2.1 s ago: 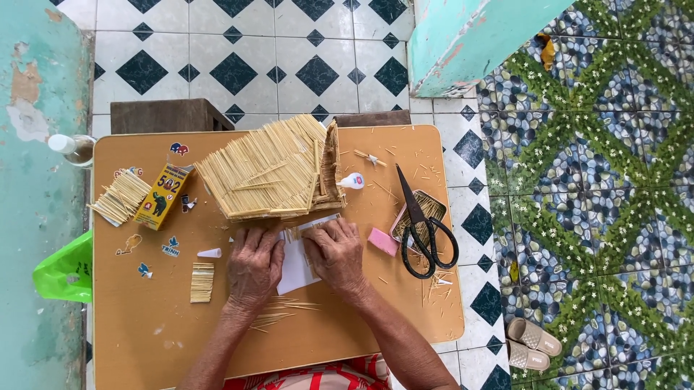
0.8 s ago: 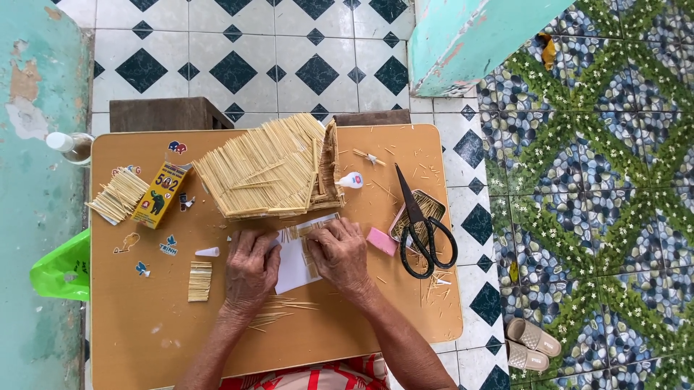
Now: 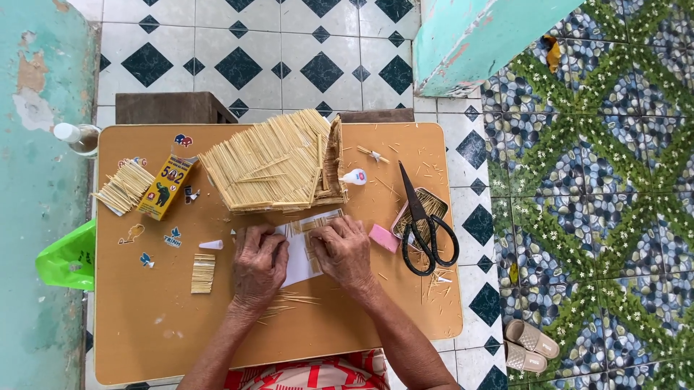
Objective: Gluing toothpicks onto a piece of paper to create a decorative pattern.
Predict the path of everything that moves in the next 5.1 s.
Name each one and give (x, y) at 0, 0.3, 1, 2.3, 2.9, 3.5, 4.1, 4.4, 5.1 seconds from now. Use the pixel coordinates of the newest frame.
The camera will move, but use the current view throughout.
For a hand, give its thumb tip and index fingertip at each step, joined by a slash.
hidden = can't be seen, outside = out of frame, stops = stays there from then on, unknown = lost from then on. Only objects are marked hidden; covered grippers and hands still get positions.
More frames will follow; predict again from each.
left hand: (283, 239)/(282, 241) (285, 239)/(284, 241) (279, 239)/(280, 237) (281, 243)/(283, 242) (282, 243)/(284, 242) (289, 241)/(285, 236) (291, 244)/(291, 223) (292, 243)/(290, 225) (286, 245)/(284, 227)

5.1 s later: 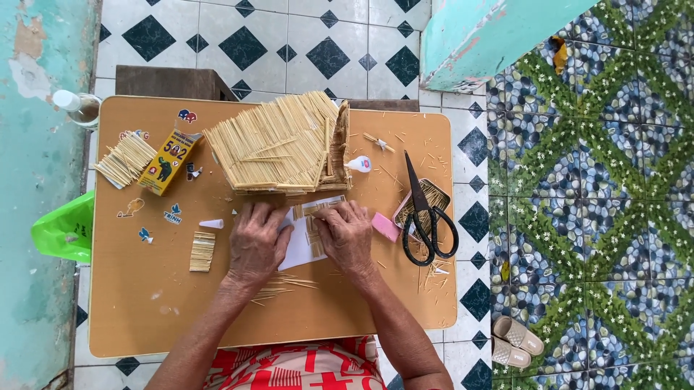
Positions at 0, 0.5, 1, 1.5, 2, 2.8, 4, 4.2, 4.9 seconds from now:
left hand: (288, 228)/(287, 210) (290, 229)/(288, 216) (289, 228)/(288, 216) (280, 228)/(299, 213) (281, 226)/(294, 211) (292, 240)/(299, 213) (299, 246)/(302, 210) (301, 245)/(303, 209) (301, 245)/(297, 207)

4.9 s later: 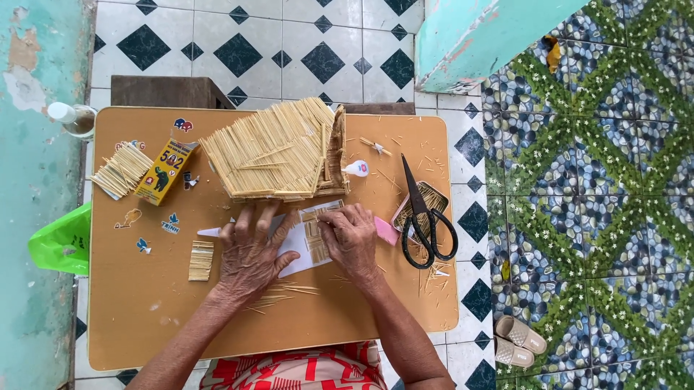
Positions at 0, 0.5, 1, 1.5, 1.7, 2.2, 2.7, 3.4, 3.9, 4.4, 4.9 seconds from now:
left hand: (300, 251)/(294, 213) (296, 231)/(286, 213) (294, 227)/(286, 210) (284, 232)/(285, 230) (283, 230)/(287, 228) (286, 226)/(288, 223) (294, 222)/(288, 212) (297, 224)/(293, 206) (300, 222)/(297, 204) (299, 220)/(298, 203) (290, 219)/(291, 206)

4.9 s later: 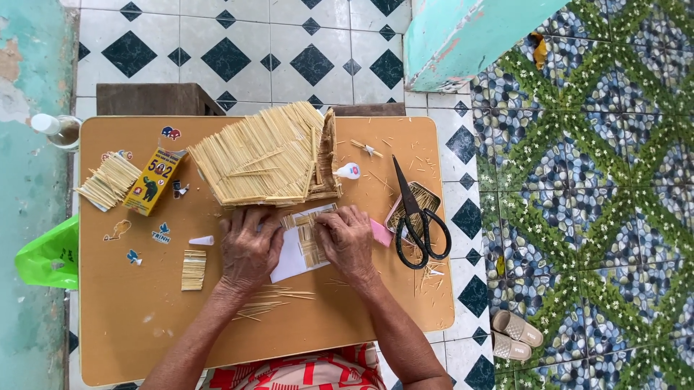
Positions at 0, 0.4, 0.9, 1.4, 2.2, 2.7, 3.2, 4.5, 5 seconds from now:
right hand: (319, 223)/(317, 220) (318, 223)/(316, 221) (312, 222)/(312, 221) (308, 220)/(307, 219) stops

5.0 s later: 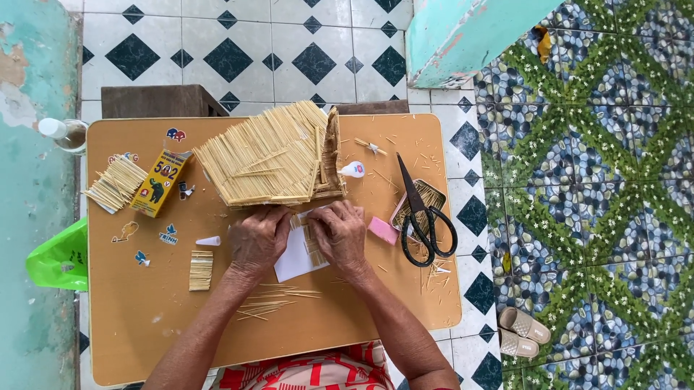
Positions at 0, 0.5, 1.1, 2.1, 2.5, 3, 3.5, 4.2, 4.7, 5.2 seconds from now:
left hand: (288, 217)/(288, 214) (287, 215)/(286, 213) (288, 215)/(287, 211) (289, 215)/(285, 216) (291, 213)/(288, 214) (282, 215)/(284, 209) (293, 211)/(289, 208) (272, 230)/(271, 233) stops
right hand: (311, 218)/(309, 218) (310, 218)/(309, 217) (310, 219)/(310, 219) (314, 215)/(313, 214) (313, 214)/(314, 214) (316, 214)/(318, 213) (312, 214)/(313, 214) (317, 216)/(317, 216) (320, 226)/(320, 225) (320, 229)/(319, 228)

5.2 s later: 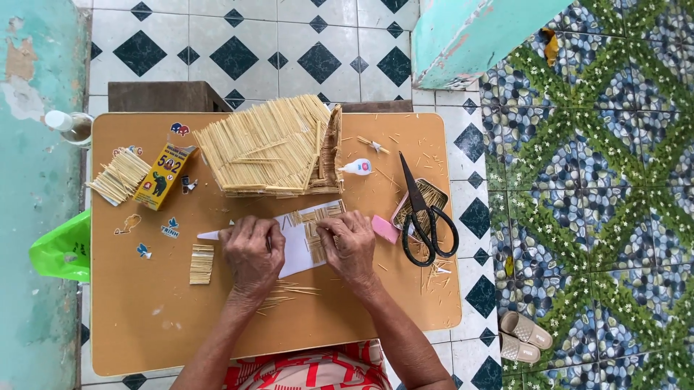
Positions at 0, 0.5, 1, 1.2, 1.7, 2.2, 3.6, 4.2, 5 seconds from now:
left hand: (272, 225)/(274, 230) (286, 230)/(287, 230) (285, 227)/(284, 229) (281, 228)/(279, 232) (284, 223)/(284, 224) (284, 230)/(301, 213) (289, 228)/(281, 222) (289, 230)/(294, 222) (288, 228)/(289, 219)

